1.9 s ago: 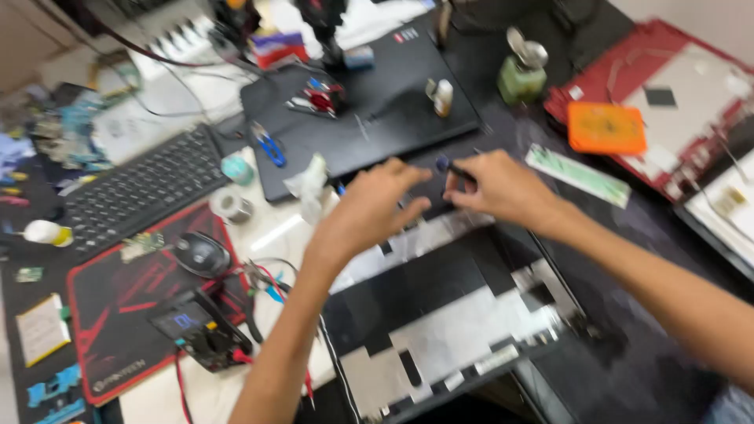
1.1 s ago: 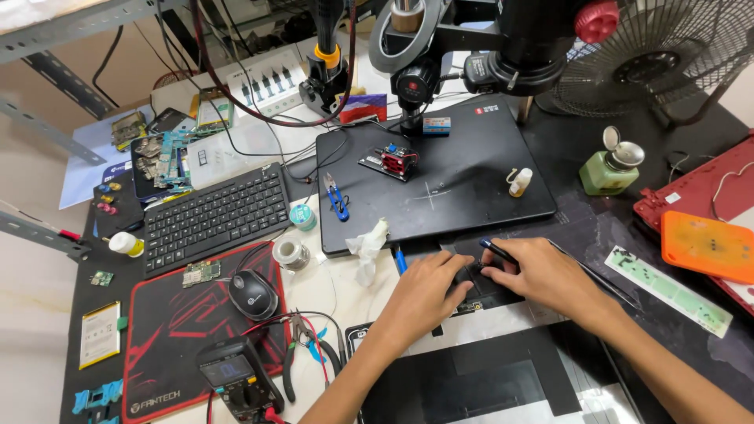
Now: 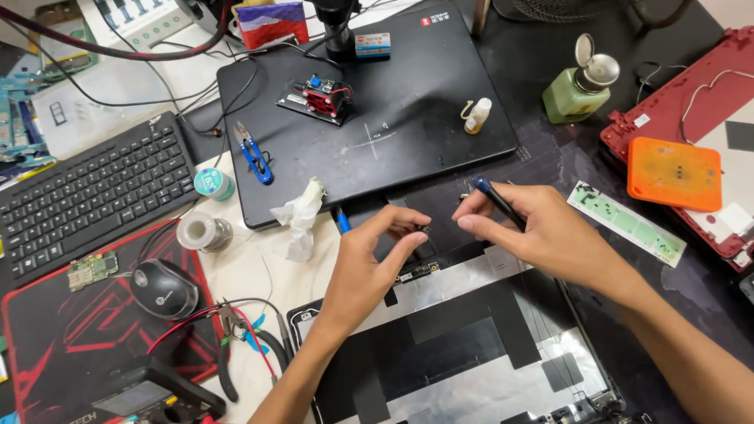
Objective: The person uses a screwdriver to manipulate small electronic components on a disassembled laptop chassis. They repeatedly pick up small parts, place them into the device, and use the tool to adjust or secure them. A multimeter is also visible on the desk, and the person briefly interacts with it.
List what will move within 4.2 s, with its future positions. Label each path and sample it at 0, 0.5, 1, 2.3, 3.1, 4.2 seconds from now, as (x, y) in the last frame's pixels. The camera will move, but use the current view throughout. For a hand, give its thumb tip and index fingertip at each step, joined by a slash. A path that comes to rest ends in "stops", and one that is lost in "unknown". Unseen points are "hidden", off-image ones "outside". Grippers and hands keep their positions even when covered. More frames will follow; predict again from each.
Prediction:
black precision screwdriver with blue cap: (504, 207) (508, 220) (512, 228) (544, 256) (536, 244) (478, 204)
small black plastic fragment with screws: (421, 227) (441, 239) (446, 257) (453, 268) (454, 258) hidden
left hand: (423, 240)/(421, 222) (438, 250)/(435, 231) (447, 271)/(440, 244) (459, 288)/(442, 252) (452, 274)/(445, 246) (444, 220)/(445, 208)
right hand: (467, 225)/(464, 217) (461, 247)/(456, 243) (473, 251)/(461, 263) (480, 275)/(475, 258) (482, 265)/(473, 256) (475, 217)/(479, 196)

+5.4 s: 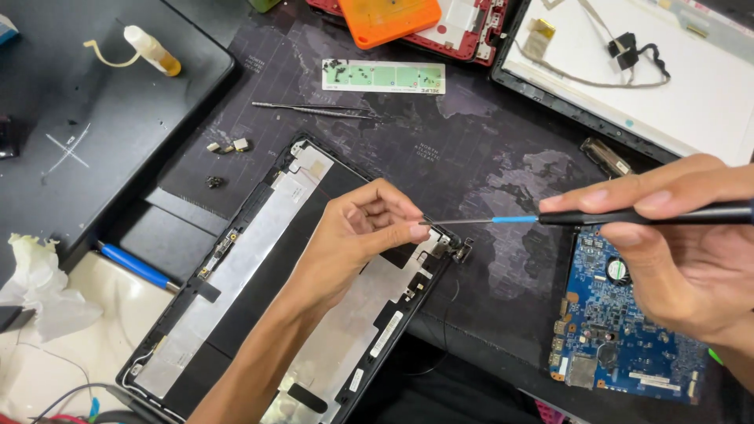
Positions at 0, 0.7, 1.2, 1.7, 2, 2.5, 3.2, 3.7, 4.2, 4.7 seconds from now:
black precision screwdriver with blue cap: (613, 217) (626, 227) (630, 206) (536, 251) (530, 255) (523, 274) (516, 269) (510, 244) (502, 245) (464, 179)
black laptop lid with silver foil lining: (289, 294) (289, 294) (289, 294) (289, 294) (289, 294) (289, 294) (289, 294) (277, 272) (280, 273) (283, 294)
left hand: (419, 230)/(411, 219) (418, 239)/(419, 222) (448, 263)/(454, 239) (396, 260)/(424, 223) (402, 267)/(426, 226) (395, 268)/(432, 231) (385, 273)/(434, 234) (381, 250)/(432, 215) (383, 250)/(432, 215) (370, 258)/(421, 227)
right hand: (613, 222)/(648, 196) (631, 229)/(670, 205) (627, 212)/(656, 194) (523, 257)/(510, 243) (515, 259)/(500, 244) (526, 281)/(532, 253) (535, 277)/(543, 254) (527, 260)/(553, 230) (514, 253)/(557, 228) (459, 187)/(502, 105)

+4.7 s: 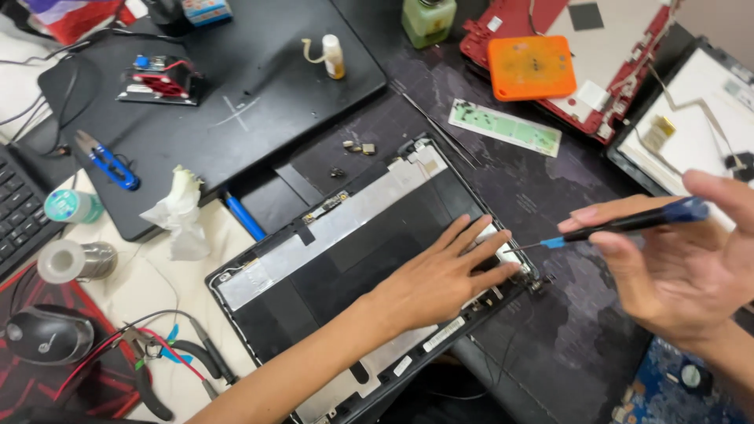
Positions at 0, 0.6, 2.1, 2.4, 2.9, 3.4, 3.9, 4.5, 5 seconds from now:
black precision screwdriver with blue cap: (613, 226) (359, 137) (338, 149) (345, 109) (349, 84) (330, 115) (350, 90) (395, 32) (383, 123)
left hand: (459, 278)/(519, 265) (324, 195)/(318, 163) (326, 171)/(321, 159) (313, 160)/(321, 153) (291, 151)/(291, 144) (273, 148)/(272, 143) (305, 169)/(303, 162) (335, 171)/(331, 158) (322, 169)/(310, 140)
right hand: (599, 233)/(678, 174) (348, 151)/(331, 117) (335, 172)/(331, 153) (335, 138)/(333, 110) (350, 112)/(328, 84) (333, 125)/(326, 100) (347, 100)/(345, 69) (379, 46)/(384, 15) (352, 151)/(346, 134)

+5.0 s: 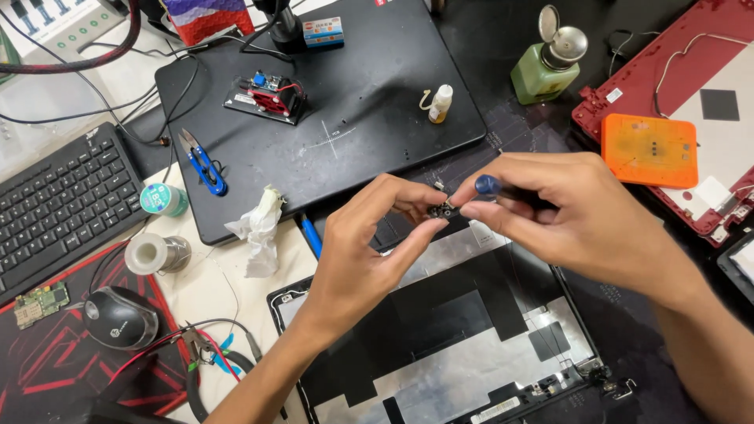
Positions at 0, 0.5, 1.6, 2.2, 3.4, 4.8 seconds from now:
black precision screwdriver with blue cap: (512, 193) (508, 213) (447, 216) (409, 254) (451, 236) (642, 250)
small black plastic fragment with screws: (443, 211) (443, 217) (419, 221) stops
black computer mouse: (121, 318) (121, 318) (59, 314) (99, 310) (125, 317) (125, 317)
left hand: (441, 227)/(437, 197) (446, 231)/(444, 202) (186, 279)/(127, 261) (192, 290)/(138, 265) (393, 276)/(391, 264) (443, 277)/(444, 269)
right hand: (474, 214)/(469, 194) (469, 227)/(463, 203) (415, 237)/(417, 224) (384, 281)/(386, 260) (448, 255)/(425, 221) (663, 240)/(693, 206)

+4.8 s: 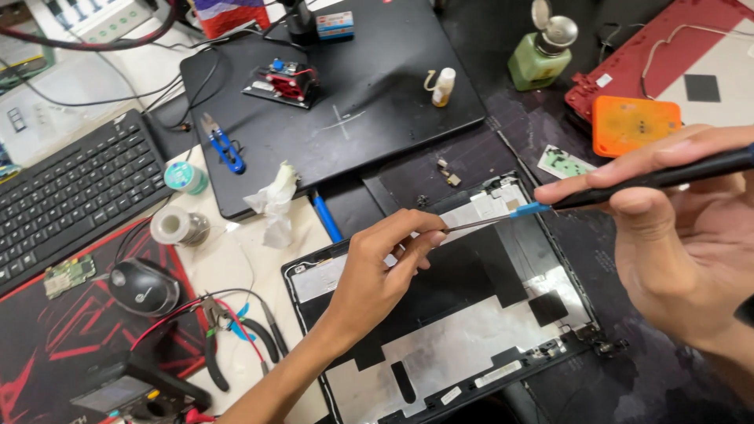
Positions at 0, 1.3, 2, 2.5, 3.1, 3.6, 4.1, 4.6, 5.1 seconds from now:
black precision screwdriver with blue cap: (613, 192) (595, 131) (571, 126) (566, 129) (576, 139) (581, 129) (582, 137) (583, 135) (566, 150)
left hand: (439, 238)/(441, 233) (541, 281)/(542, 221) (541, 273)/(537, 219) (540, 273)/(537, 218) (539, 272)/(537, 217) (540, 273)/(538, 218) (540, 274)/(537, 217) (539, 275)/(539, 221) (537, 276)/(534, 223)
right hand: (629, 181)/(654, 149) (601, 135)/(655, 100) (580, 127)/(631, 87) (583, 124)/(627, 102) (575, 133)/(624, 103) (584, 122)/(640, 96) (588, 129)/(647, 99) (602, 122)/(653, 95) (593, 143)/(635, 115)

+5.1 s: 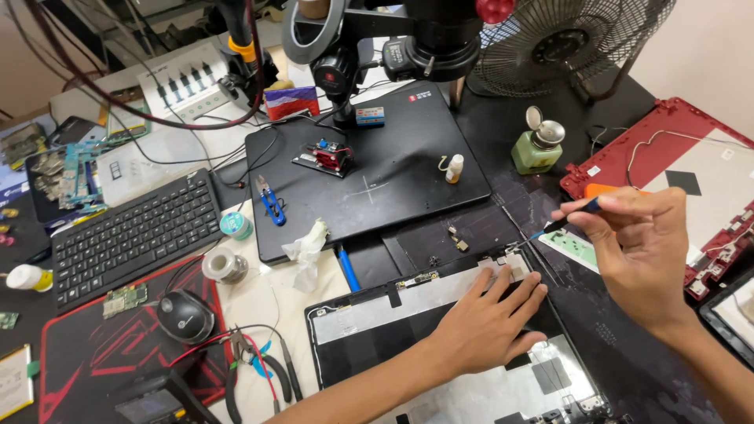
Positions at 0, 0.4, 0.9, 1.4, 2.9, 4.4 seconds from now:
black precision screwdriver with blue cap: (560, 223) (548, 227) (461, 237) (396, 268) (388, 254) outside
left hand: (543, 338)/(538, 287) (532, 352)/(529, 294) (416, 317)/(394, 295) (226, 283)/(206, 265) (278, 284)/(243, 264) (647, 417)/(672, 404)
right hand: (582, 218)/(613, 198) (557, 230)/(588, 208) (458, 246)/(445, 223) (396, 276)/(376, 256) (382, 285)/(394, 254) outside

